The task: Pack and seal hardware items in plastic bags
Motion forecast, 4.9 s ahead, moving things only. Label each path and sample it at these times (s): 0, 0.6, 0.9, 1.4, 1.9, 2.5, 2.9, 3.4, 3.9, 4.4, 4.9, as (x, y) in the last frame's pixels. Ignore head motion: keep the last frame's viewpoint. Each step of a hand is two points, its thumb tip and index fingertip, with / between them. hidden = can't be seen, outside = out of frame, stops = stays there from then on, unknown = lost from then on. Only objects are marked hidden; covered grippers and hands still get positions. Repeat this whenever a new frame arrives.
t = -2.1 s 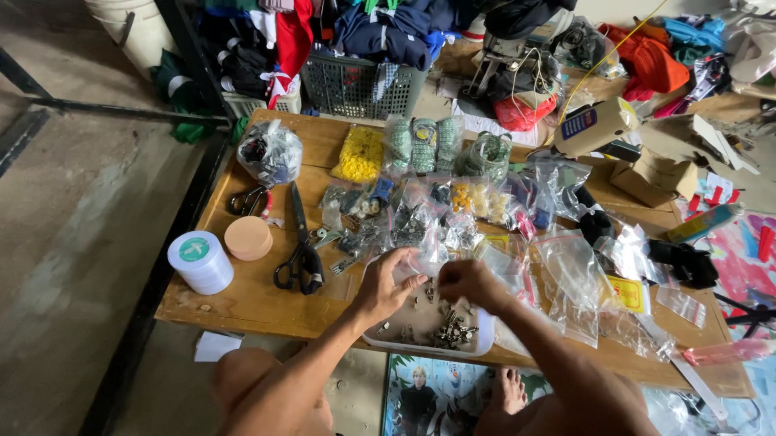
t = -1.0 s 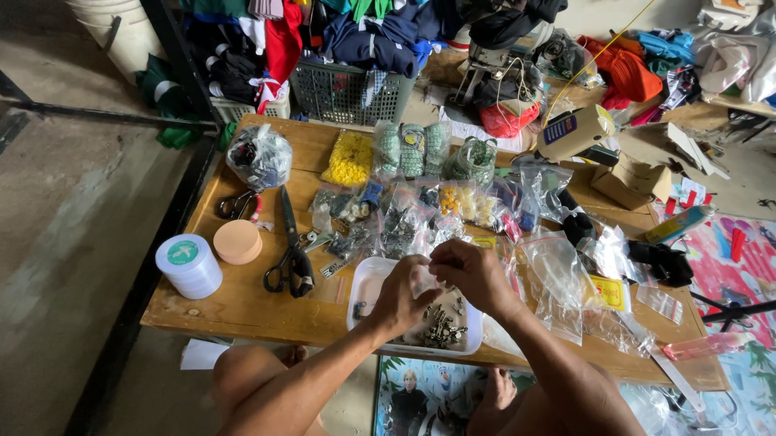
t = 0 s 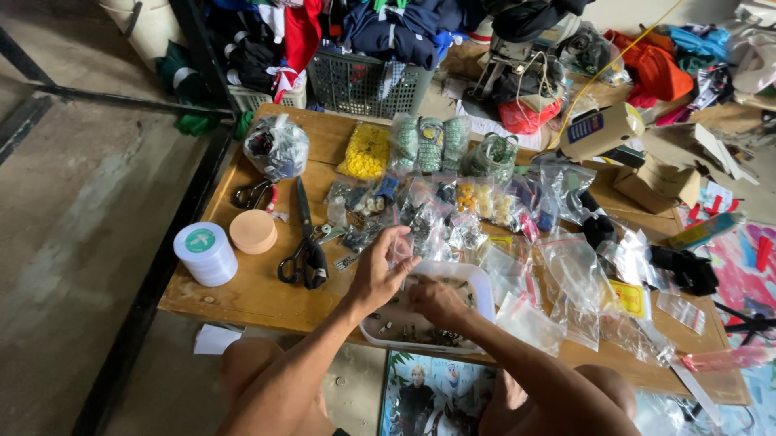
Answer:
small clear zip bag: (399, 252) (433, 268) (436, 274) (432, 268) (403, 261) (429, 265) (430, 270) (430, 273) (432, 278) (432, 280) (424, 280)
left hand: (417, 258)/(406, 234) (436, 280)/(432, 255) (449, 285)/(443, 263) (442, 283)/(435, 257) (412, 246)/(412, 232) (436, 285)/(431, 252) (447, 280)/(436, 249) (439, 264)/(439, 266) (437, 270)/(438, 273) (436, 275)/(432, 281) (427, 271)/(425, 276)
right hand: (406, 310)/(409, 301) (456, 258)/(458, 252) (447, 257)/(448, 250) (454, 255)/(451, 250) (438, 310)/(443, 306) (454, 267)/(453, 260) (436, 275)/(438, 262) (445, 267)/(446, 254) (437, 276)/(438, 261) (437, 278)/(435, 273) (435, 282)/(446, 282)

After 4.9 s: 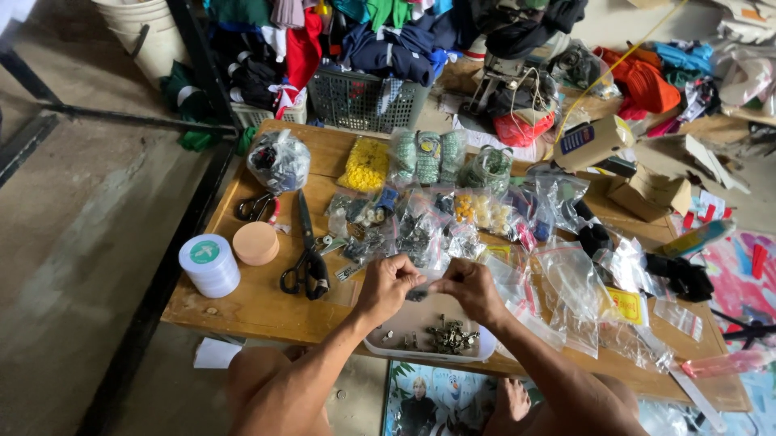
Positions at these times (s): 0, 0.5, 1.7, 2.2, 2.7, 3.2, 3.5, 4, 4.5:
small clear zip bag: (421, 286) (419, 233) hidden hidden hidden hidden hidden hidden hidden
small clear zip bag: hidden hidden (505, 254) (436, 269) (429, 280) (432, 305) (429, 309) (429, 288) (428, 292)
left hand: (423, 277)/(422, 282) (393, 251)/(393, 237) (416, 260)/(420, 259) (422, 257)/(430, 256) (428, 273)/(428, 273) (447, 297)/(425, 297) (448, 304)/(426, 300) (440, 299)/(422, 293) (446, 306)/(436, 284)
right hand: (432, 288)/(443, 288) (433, 212)/(434, 216) (515, 244)/(515, 239) (439, 282)/(442, 283) (432, 299)/(432, 302) (443, 289)/(439, 278) (443, 300)/(438, 294) (439, 302)/(438, 301) (437, 299)/(435, 296)

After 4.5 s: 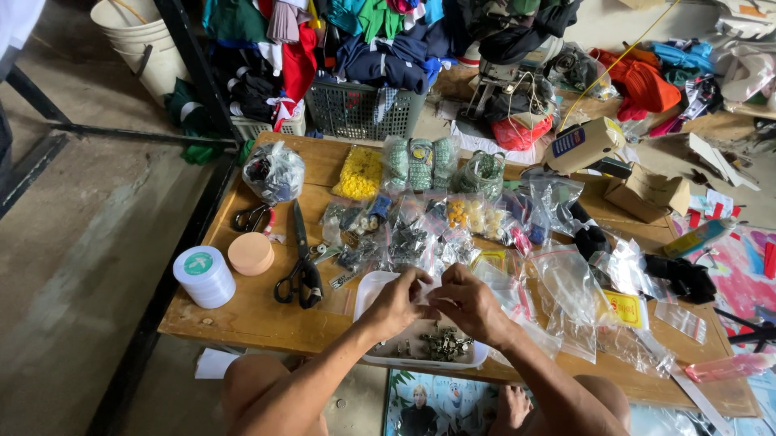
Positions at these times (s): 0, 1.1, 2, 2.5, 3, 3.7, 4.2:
handful of small metal hardware pieces: (445, 340) (445, 340) (445, 291) (443, 282) (438, 292) (432, 298) (428, 312)
left hand: (441, 307)/(431, 286) (442, 300)/(434, 293) (432, 302)/(427, 283) (450, 306)/(446, 299) (441, 309)/(441, 289) (444, 309)/(443, 294) (432, 298)/(433, 292)
right hand: (433, 300)/(430, 297) (444, 297)/(429, 287) (450, 295)/(446, 287) (444, 284)/(444, 280) (448, 292)/(442, 293) (446, 291)/(443, 290) (442, 299)/(441, 287)

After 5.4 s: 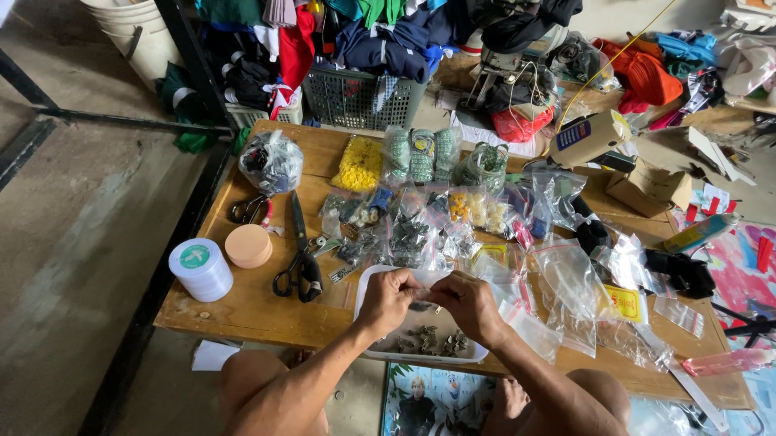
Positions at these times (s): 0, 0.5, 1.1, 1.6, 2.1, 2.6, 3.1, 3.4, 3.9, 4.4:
small clear zip bag: (423, 297) (421, 238) hidden hidden hidden hidden hidden hidden hidden hidden
small clear zip bag: hidden hidden hidden (501, 255) (465, 254) (426, 272) (423, 281) (425, 302) (423, 285) (421, 295)
left hand: (427, 293)/(426, 296) (392, 250)/(392, 237) (399, 260)/(402, 254) (400, 265)/(407, 259) (438, 285)/(437, 283) (414, 258)/(419, 256) (437, 282)/(425, 282) (440, 297)/(427, 292) (436, 285)/(424, 284) (439, 299)/(423, 294)
right hand: (427, 295)/(430, 291) (437, 225)/(432, 231) (482, 292)/(484, 284) (510, 253)/(508, 240) (484, 244)/(482, 243) (430, 291)/(434, 287) (435, 287)/(433, 265) (431, 297)/(424, 259) (429, 291)/(432, 263) (426, 307)/(428, 298)

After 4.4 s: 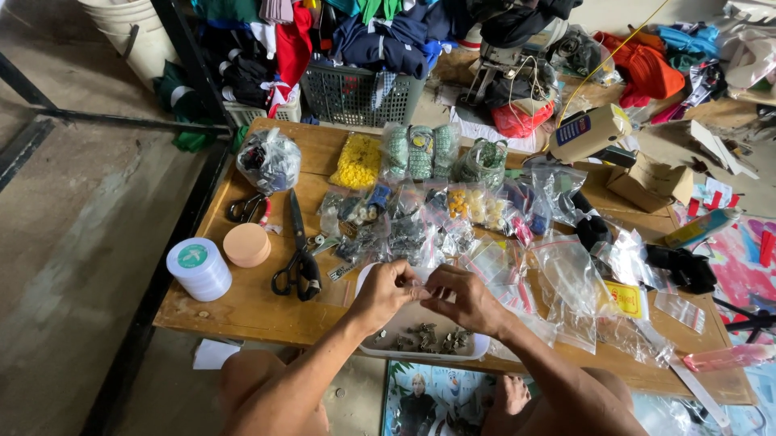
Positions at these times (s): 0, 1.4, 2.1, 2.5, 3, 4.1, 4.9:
small clear zip bag: (418, 291) (426, 285) (419, 285) (415, 274) (401, 279) (421, 292) (399, 272)
left hand: (436, 295)/(420, 289) (437, 293)/(433, 282) (440, 303)/(437, 282) (421, 281)/(413, 270) (419, 291)/(416, 275) (439, 301)/(433, 293) (415, 276)/(414, 260)
right hand: (424, 302)/(426, 294) (433, 287)/(426, 281) (427, 289)/(420, 281) (440, 279)/(438, 274) (417, 336)/(425, 328) (431, 290)/(429, 283) (406, 308)/(400, 303)

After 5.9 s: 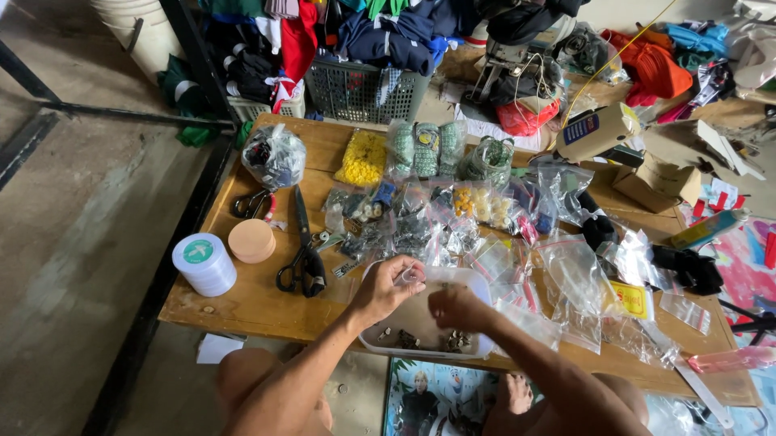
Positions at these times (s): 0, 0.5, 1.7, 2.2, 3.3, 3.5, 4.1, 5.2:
small clear zip bag: (409, 277) (426, 290) (424, 292) (424, 295) (426, 241) hidden hidden hidden
small clear zip bag: hidden hidden hidden hidden hidden hidden (497, 268) (435, 279)
left hand: (424, 288)/(423, 273) (443, 303)/(440, 288) (433, 285)/(434, 289) (430, 288)/(430, 293) (394, 249)/(387, 235) (392, 253)/(390, 239) (400, 260)/(402, 250) (439, 276)/(444, 273)
right hand: (438, 321)/(433, 315) (431, 289)/(430, 279) (439, 285)/(436, 285) (434, 291)/(432, 289) (445, 235)/(434, 242) (472, 226)/(472, 219) (489, 275)/(495, 274) (446, 283)/(449, 271)

